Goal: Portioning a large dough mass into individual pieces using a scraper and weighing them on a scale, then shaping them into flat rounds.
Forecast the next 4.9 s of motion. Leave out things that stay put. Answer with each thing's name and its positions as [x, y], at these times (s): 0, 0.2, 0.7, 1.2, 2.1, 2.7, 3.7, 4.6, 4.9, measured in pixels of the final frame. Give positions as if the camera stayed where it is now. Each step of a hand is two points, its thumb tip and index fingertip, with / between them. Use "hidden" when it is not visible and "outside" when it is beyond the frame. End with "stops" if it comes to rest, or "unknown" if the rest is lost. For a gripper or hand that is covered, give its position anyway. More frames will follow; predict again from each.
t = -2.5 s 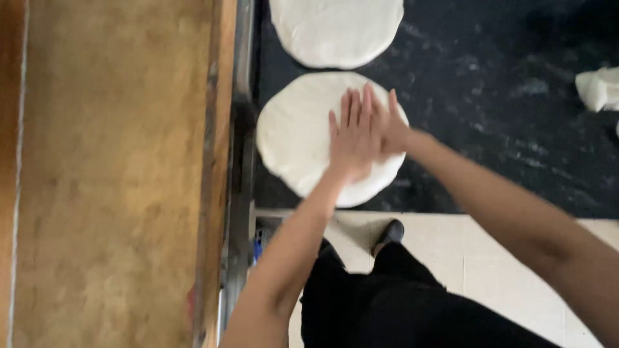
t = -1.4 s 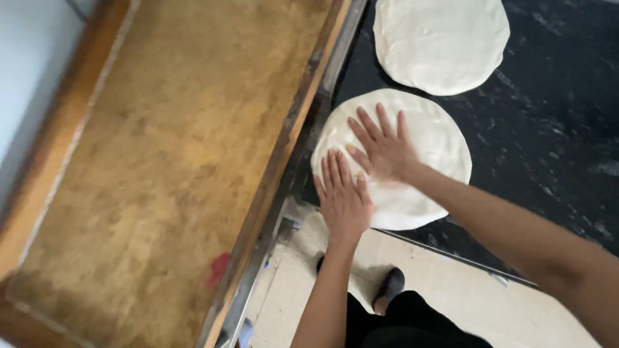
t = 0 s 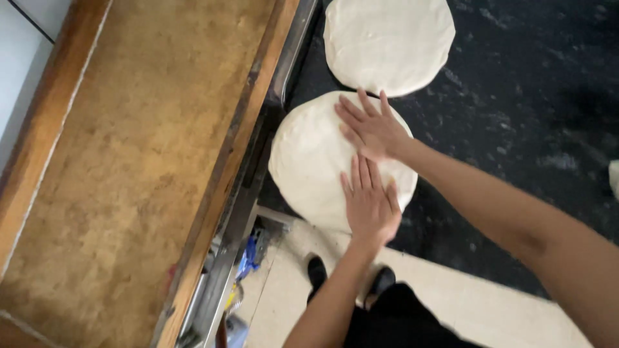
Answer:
left hand: [392, 184]/[367, 160] [398, 198]/[371, 171] [343, 177]/[320, 151] [330, 165]/[310, 143] [332, 139]/[331, 115] outside outside outside outside
right hand: [343, 134]/[336, 109] [344, 135]/[337, 113] [348, 158]/[352, 127] [345, 169]/[350, 141] [388, 134]/[407, 102] outside outside outside outside

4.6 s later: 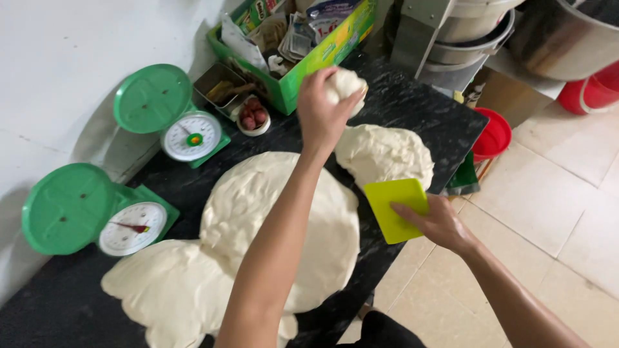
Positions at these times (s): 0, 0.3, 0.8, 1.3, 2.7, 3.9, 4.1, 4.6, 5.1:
lime green plastic dough scraper: [398, 209] [414, 171] [188, 279] outside [45, 270] [102, 279] outside [130, 307] outside
clump of dough scraps: [345, 90] [327, 107] [327, 107] [327, 107] [327, 107] [327, 107] [327, 107] [327, 107] hidden
large portion of dough: [172, 288] [172, 288] [172, 288] [172, 288] [172, 288] [170, 307] outside outside outside
left hand: [362, 91]/[335, 70] [342, 92]/[320, 85] outside outside [15, 238]/[25, 228] [101, 305]/[111, 286] outside [115, 338]/[130, 306] outside
right hand: [397, 208]/[402, 210] [412, 174]/[409, 175] [213, 256]/[218, 236] [106, 314]/[107, 287] [81, 249]/[89, 225] [137, 269]/[141, 265] outside [145, 288]/[165, 276] outside

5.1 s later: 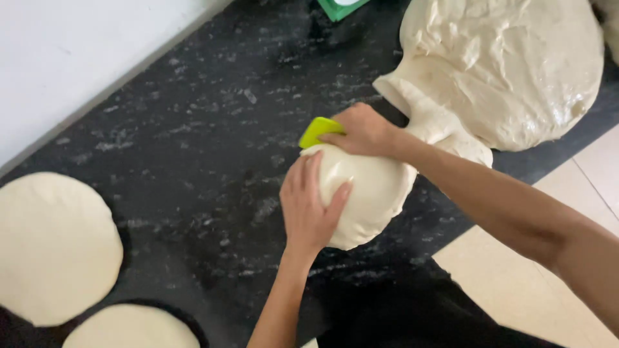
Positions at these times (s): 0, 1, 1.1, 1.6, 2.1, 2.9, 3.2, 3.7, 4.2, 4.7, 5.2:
lime green plastic dough scraper: [323, 135] [324, 114] [365, 124] [342, 147] [430, 96] [475, 81] stops
large portion of dough: [360, 193] [303, 209] [303, 205] [316, 206] [288, 226] [283, 235] [288, 201] [311, 180] [316, 178] [311, 193] [299, 186]
green kitchen scale with red needle: [343, 7] [343, 7] [343, 7] [343, 7] [343, 7] [343, 7] [343, 7] [343, 7] [343, 7] outside [357, 6]
left hand: [349, 184]/[319, 153] [305, 205]/[274, 181] [281, 176]/[260, 149] [335, 166]/[328, 144] [233, 181]/[216, 160] [243, 240]/[227, 221] [238, 203]/[237, 175] [250, 146]/[241, 130] [247, 146]/[246, 131] [255, 191]/[251, 174] [259, 212]/[236, 199]
right hand: [324, 140]/[335, 135] [326, 114]/[337, 121] [359, 111]/[370, 116] [345, 155]/[355, 157] [443, 76]/[464, 54] [305, 247]/[335, 182] [326, 175]/[315, 149] [322, 117]/[317, 93] [355, 85]/[336, 81] outside [334, 164]/[335, 114]

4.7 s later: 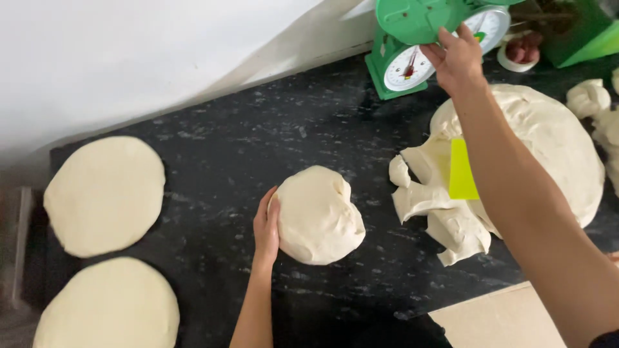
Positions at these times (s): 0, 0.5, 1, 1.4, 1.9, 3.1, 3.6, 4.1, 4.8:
lime green plastic dough scraper: [468, 170] [468, 170] [468, 170] [468, 170] [468, 170] [468, 170] [468, 170] [468, 170] [458, 163]
large portion of dough: [317, 216] [309, 205] [335, 162] [403, 20] [402, 18] [392, 31] [427, 29] [295, 197] [281, 192]
green kitchen scale with red needle: [408, 50] [373, 101] stops
left hand: [274, 198]/[275, 188] [272, 215]/[257, 203] [311, 153]/[283, 134] outside outside outside/[349, 1] unknown
right hand: [448, 26]/[452, 12] [340, 194]/[353, 158] [368, 139]/[353, 124] outside outside outside outside [367, 162]/[379, 129] [441, 163]/[470, 137]

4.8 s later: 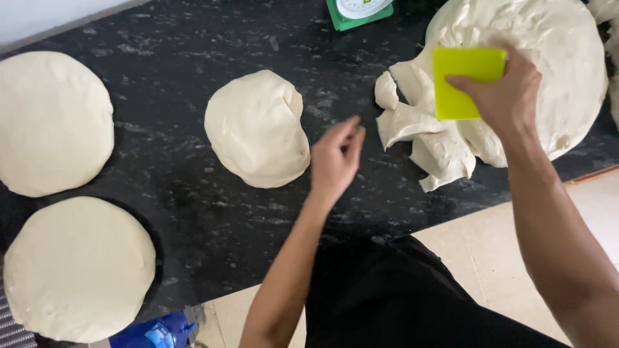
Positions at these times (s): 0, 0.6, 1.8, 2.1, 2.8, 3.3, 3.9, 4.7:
lime green plastic dough scraper: [469, 83] [397, 125] [468, 58] stops
large portion of dough: [257, 129] [257, 129] [267, 126] [267, 131] [251, 159] [253, 147] [268, 141] [260, 152]
small bit of dough: hidden [387, 133] [339, 163] [345, 145] hidden hidden hidden hidden
left hand: [358, 129]/[353, 114] [381, 133]/[379, 125] [231, 74]/[229, 85] [267, 84]/[258, 88] [204, 116]/[187, 105] [227, 126]/[231, 132] [263, 87]/[262, 89] [221, 131]/[227, 139]
right hand: [449, 84]/[490, 48] [384, 118]/[398, 111] [336, 153]/[343, 136] [344, 146]/[352, 133] [288, 87]/[288, 90] [270, 120]/[293, 112] [282, 91]/[301, 85] [292, 138]/[305, 128]

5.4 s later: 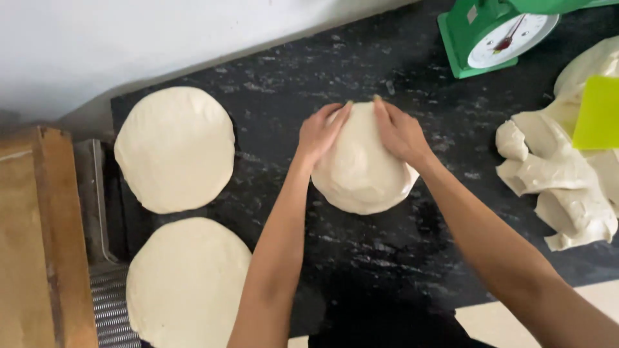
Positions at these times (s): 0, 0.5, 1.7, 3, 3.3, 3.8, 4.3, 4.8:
large portion of dough: [363, 159] [366, 162] [295, 111] [314, 108] [301, 118] [307, 88] [308, 82] [303, 94]
left hand: [345, 104]/[337, 110] [311, 144]/[307, 145] [268, 59]/[271, 79] [319, 51]/[331, 30] [350, 61]/[357, 35] [359, 53]/[353, 26] [318, 78]/[295, 52] [295, 123]/[271, 107]
right hand: [381, 102]/[382, 110] [408, 132]/[416, 126] [284, 44]/[297, 60] [281, 82]/[270, 52] [294, 76]/[281, 45] [313, 68]/[303, 31] [306, 102]/[306, 53] [258, 101]/[254, 72]

